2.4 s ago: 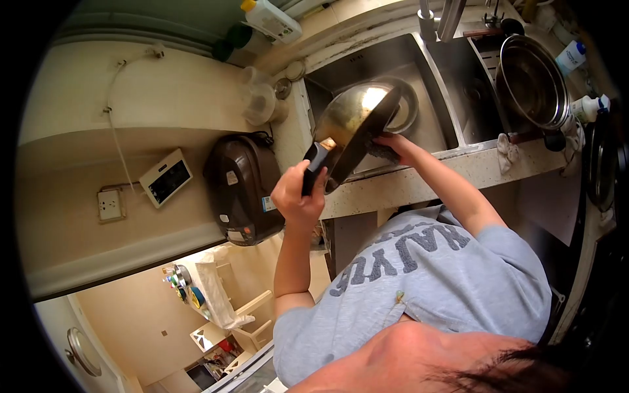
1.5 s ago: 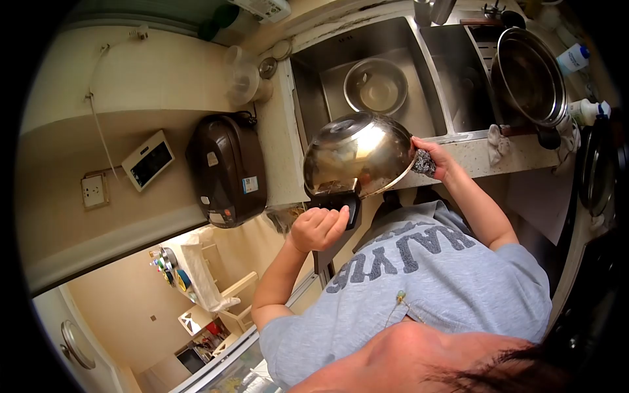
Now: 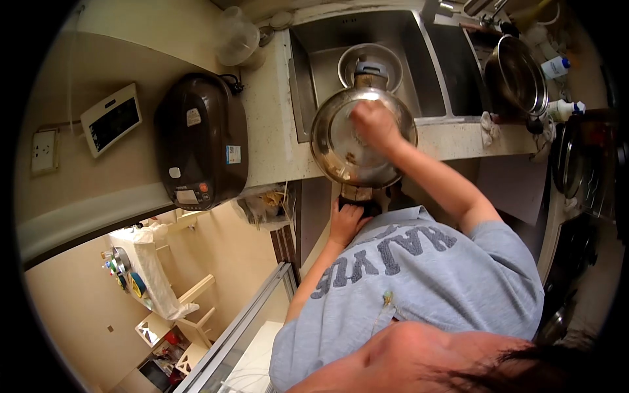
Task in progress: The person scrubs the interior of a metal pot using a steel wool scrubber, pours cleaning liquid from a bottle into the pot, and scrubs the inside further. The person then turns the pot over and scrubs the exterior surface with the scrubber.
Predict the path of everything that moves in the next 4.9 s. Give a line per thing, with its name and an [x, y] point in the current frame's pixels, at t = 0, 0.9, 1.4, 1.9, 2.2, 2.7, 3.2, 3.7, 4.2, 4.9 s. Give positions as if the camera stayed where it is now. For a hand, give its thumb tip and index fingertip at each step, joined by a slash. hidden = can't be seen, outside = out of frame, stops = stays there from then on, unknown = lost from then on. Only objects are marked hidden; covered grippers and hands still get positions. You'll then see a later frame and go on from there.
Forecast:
steel wool scrubber: hidden hidden [369, 112] [350, 131] [386, 116] [384, 126] [362, 100] [382, 111] [377, 109] [398, 129]
left hand: [369, 217]/[361, 212] [353, 206]/[353, 194] [352, 205]/[351, 192] [351, 205]/[352, 193] [350, 206]/[348, 190] [355, 137]/[328, 121] [354, 138]/[330, 122] unknown
right hand: [355, 121]/[357, 118] [339, 148]/[340, 145] [367, 111]/[370, 108] [351, 133]/[353, 130] [381, 116]/[384, 111] [382, 127]/[383, 123] [366, 105]/[368, 101] [380, 115]/[381, 110] [376, 113]/[377, 110] [396, 133]/[399, 130]

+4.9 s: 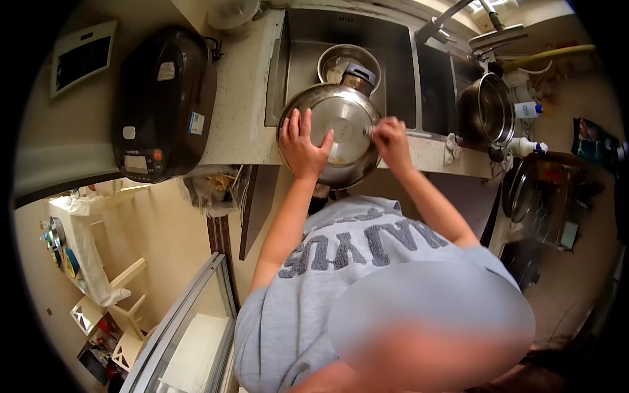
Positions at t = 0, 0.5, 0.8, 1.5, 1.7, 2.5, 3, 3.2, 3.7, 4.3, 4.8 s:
steel wool scrubber: [374, 132] [377, 126] [360, 124] [337, 133] [330, 134] [343, 164] [320, 153] [329, 164] [331, 165] [326, 154] [308, 137]
left hand: [329, 130]/[308, 109] [329, 131]/[309, 110] [325, 130]/[309, 110] [334, 143]/[333, 125] [332, 152]/[335, 133] [337, 173]/[348, 158] [317, 157]/[322, 145] [322, 164]/[327, 152] [324, 165]/[330, 153] [321, 157]/[326, 148] [309, 139]/[309, 130]
right hand: [371, 135]/[374, 133] [375, 128]/[379, 131] [364, 133]/[363, 133] [348, 105]/[348, 91] [343, 106]/[345, 93] stops

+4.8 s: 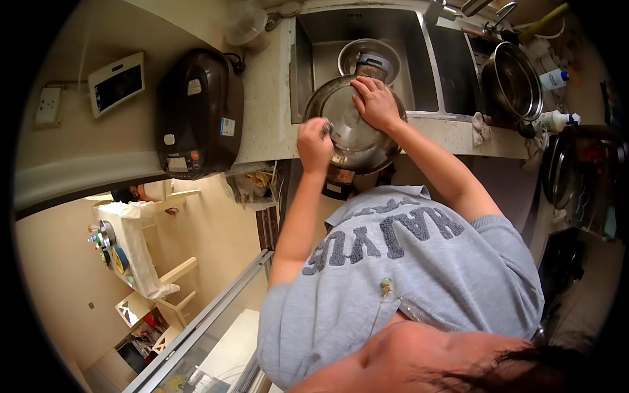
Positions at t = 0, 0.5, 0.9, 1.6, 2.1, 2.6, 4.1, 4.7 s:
stainless steel pot with black handles: [355, 124] [360, 123] [372, 124] [373, 119] [373, 117] [363, 123] [362, 123] [370, 120]
steel wool scrubber: [325, 129] [322, 119] [353, 114] [346, 111] [345, 112] [342, 112] hidden hidden
white cleaner bottle with blue cap: [553, 79] [553, 79] [553, 79] [546, 80] [557, 84] [492, 83] [571, 91] [550, 91]
left hand: [326, 131]/[325, 122] [326, 118]/[322, 109] [354, 115]/[352, 105] [349, 112]/[346, 103] [350, 109]/[346, 103] [346, 109]/[341, 102] [343, 115]/[334, 104] [348, 108]/[335, 101]
right hand: [355, 96]/[355, 81] [358, 97]/[360, 83] [439, 115]/[439, 107] [542, 79]/[551, 84] [555, 75]/[567, 86] [488, 96]/[483, 61] [564, 82]/[581, 94] [545, 87]/[556, 97]

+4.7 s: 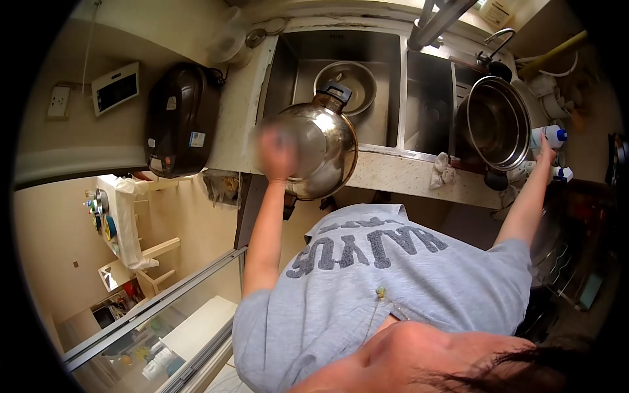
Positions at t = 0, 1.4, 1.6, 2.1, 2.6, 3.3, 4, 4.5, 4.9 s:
stainless steel pot with black handles: [312, 151] [294, 158] stops
steel wool scrubber: hidden [297, 127] [306, 141] [317, 145] [312, 141] [275, 164] [277, 167] [282, 170] [285, 176]
left hand: [290, 138]/[280, 130] [296, 132]/[295, 120] [303, 147]/[305, 137] [307, 142]/[313, 132] [307, 143]/[313, 136] [276, 169]/[274, 158] [278, 172]/[277, 160] [279, 177]/[279, 163] [279, 181]/[281, 170]
right hand: [542, 132]/[554, 143] [322, 150]/[318, 128] [323, 150]/[318, 129] [324, 150]/[317, 130] [325, 152]/[320, 129] [321, 151]/[314, 135] [300, 150]/[293, 131] [301, 150]/[293, 131] unknown

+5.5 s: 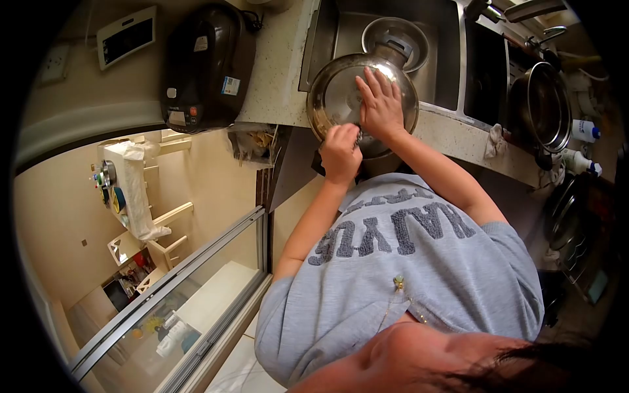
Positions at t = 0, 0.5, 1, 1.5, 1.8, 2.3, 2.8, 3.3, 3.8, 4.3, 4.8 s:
steel wool scrubber: [357, 135] [350, 131] [338, 124] [358, 138] [360, 139] [344, 99] [347, 99] [378, 120] [363, 123] [352, 125] [367, 121]
left hand: [353, 142]/[356, 129] [344, 139]/[350, 126] [337, 130]/[341, 118] [353, 142]/[362, 131] [352, 142]/[363, 131] [352, 102]/[346, 89] [357, 72]/[366, 57] [382, 80]/[373, 59] stops
right hand: [366, 100]/[360, 76] [366, 101]/[360, 77] [365, 103]/[360, 80] [367, 99]/[355, 84] [368, 99]/[356, 85] [370, 97]/[362, 80] [350, 107]/[347, 89] [375, 122]/[377, 119] [361, 126]/[365, 122] [354, 132]/[352, 133] [363, 125]/[366, 126]

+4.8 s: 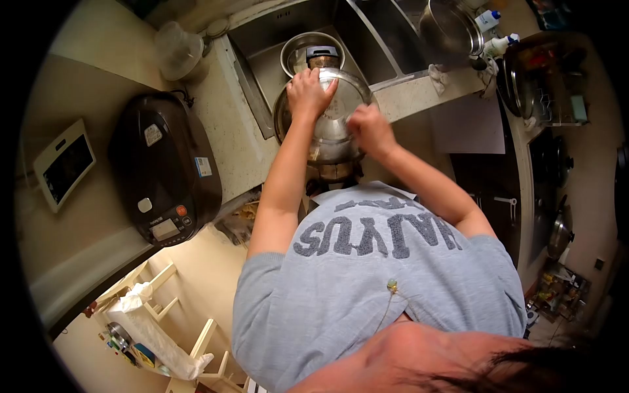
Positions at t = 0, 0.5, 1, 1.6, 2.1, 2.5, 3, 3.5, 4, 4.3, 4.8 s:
stainless steel pot with black handles: [326, 117] [327, 117] [327, 116] [328, 116] [328, 114] [328, 116] [330, 117] [337, 115] [342, 112] stops
steel wool scrubber: [351, 122] [360, 104] hidden hidden hidden hidden [360, 114] [371, 110] [361, 87] [359, 86] [359, 81]
left hand: [336, 81]/[316, 69] [336, 82]/[317, 74] [335, 81]/[316, 71] [336, 81]/[317, 71] [335, 81]/[316, 71] [336, 82]/[316, 71] [336, 81]/[318, 71] [338, 93]/[317, 75] stops
right hand: [350, 127]/[352, 126] [361, 112]/[363, 114] [358, 121]/[362, 122] [365, 108]/[368, 110] [359, 119]/[361, 121] [362, 113]/[364, 115] [360, 116]/[361, 119] [370, 116]/[370, 110] [367, 97]/[366, 95] [359, 86]/[358, 86] [358, 84]/[358, 83]

